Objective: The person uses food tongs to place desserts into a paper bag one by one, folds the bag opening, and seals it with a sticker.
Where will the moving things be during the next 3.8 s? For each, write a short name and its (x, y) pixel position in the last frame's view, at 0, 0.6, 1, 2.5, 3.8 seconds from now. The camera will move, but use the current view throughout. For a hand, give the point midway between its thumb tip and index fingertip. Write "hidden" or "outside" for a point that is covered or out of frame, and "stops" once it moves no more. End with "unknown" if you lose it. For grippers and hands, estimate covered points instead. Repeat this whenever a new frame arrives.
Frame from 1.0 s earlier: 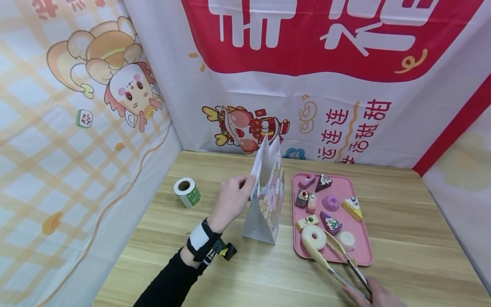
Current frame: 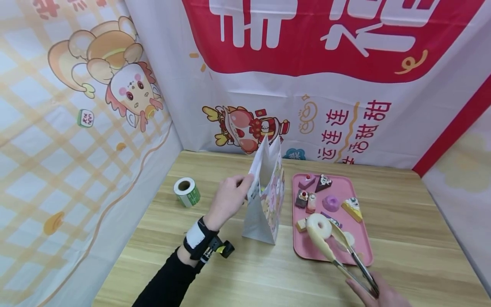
metal food tongs with cream tips: (344, 257) (347, 243) (344, 230) (310, 170) (310, 167)
white ring donut: (319, 225) (321, 212) (318, 199) (276, 150) hidden
right hand: (352, 281) (356, 268) (353, 251) (326, 191) (330, 186)

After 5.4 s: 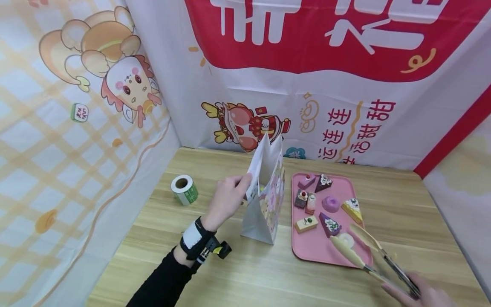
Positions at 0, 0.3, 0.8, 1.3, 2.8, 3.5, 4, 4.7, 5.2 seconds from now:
metal food tongs with cream tips: (374, 263) (374, 266) (373, 268) (371, 268) (365, 261) (357, 241) (338, 217) (312, 176) (303, 174)
round white cake: (345, 241) (345, 241) (345, 241) (344, 242) (339, 229) (327, 210) (308, 187) (277, 151) (269, 158)
right hand: (388, 283) (388, 287) (386, 286) (382, 287) (376, 281) (366, 263) (347, 238) (326, 196) (320, 193)

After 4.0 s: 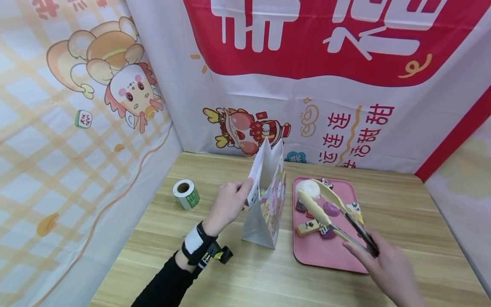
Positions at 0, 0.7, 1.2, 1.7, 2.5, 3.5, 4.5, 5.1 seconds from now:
metal food tongs with cream tips: (339, 220) (312, 179) (303, 177) (309, 176) (320, 180) (356, 255) stops
round white cake: (308, 190) (278, 155) (270, 162) (275, 165) hidden hidden hidden hidden
purple triangular cake slice: (326, 231) (326, 231) (326, 231) (326, 231) (326, 231) (326, 231) (334, 225) (335, 224)
right hand: (348, 241) (326, 200) (320, 196) (326, 193) (338, 195) (371, 278) (367, 278) (366, 278)

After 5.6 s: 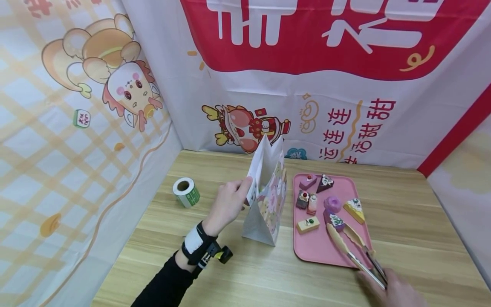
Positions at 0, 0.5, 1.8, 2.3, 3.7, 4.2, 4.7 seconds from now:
metal food tongs with cream tips: (358, 254) (359, 250) (346, 212) (325, 184) (330, 176) (340, 234) (342, 238)
purple triangular cake slice: (334, 220) (334, 215) (317, 174) (288, 148) hidden hidden hidden
right hand: (366, 276) (367, 270) (354, 232) (337, 205) (349, 205) (354, 245) (355, 248)

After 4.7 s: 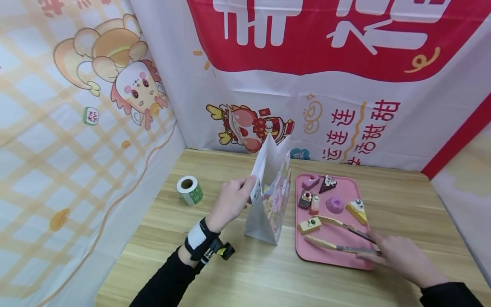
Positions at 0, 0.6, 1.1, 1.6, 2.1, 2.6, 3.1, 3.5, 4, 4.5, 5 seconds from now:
metal food tongs with cream tips: (344, 238) (343, 239) (340, 240) (344, 236) (345, 216) (341, 182) (316, 169) (314, 169) (320, 170) (337, 211) (330, 241)
yellow rectangular cake: (310, 225) (310, 228) (310, 226) (314, 217) (315, 190) (309, 150) (277, 145) (271, 159) hidden hidden hidden
right hand: (357, 248) (358, 252) (355, 253) (359, 254) (354, 232) (352, 208) (331, 186) (329, 183) (336, 189) (346, 235) (333, 261)

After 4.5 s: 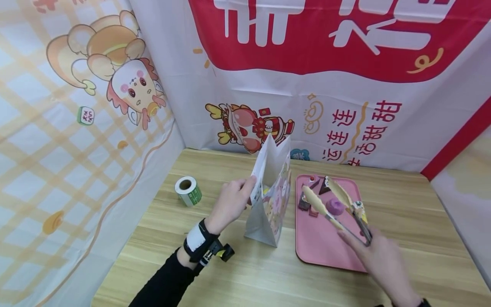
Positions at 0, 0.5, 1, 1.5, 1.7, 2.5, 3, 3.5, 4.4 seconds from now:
metal food tongs with cream tips: (339, 213) (331, 243) (332, 235) (331, 230) (332, 230) (339, 230) (342, 226) (343, 219) (340, 187)
pink rectangular layer cake: (313, 211) (313, 211) (317, 204) (319, 204) (321, 203) (328, 201) (329, 195) (327, 185) (309, 145)
right hand: (347, 238) (334, 263) (333, 255) (333, 252) (335, 252) (342, 253) (343, 252) (347, 245) (348, 212)

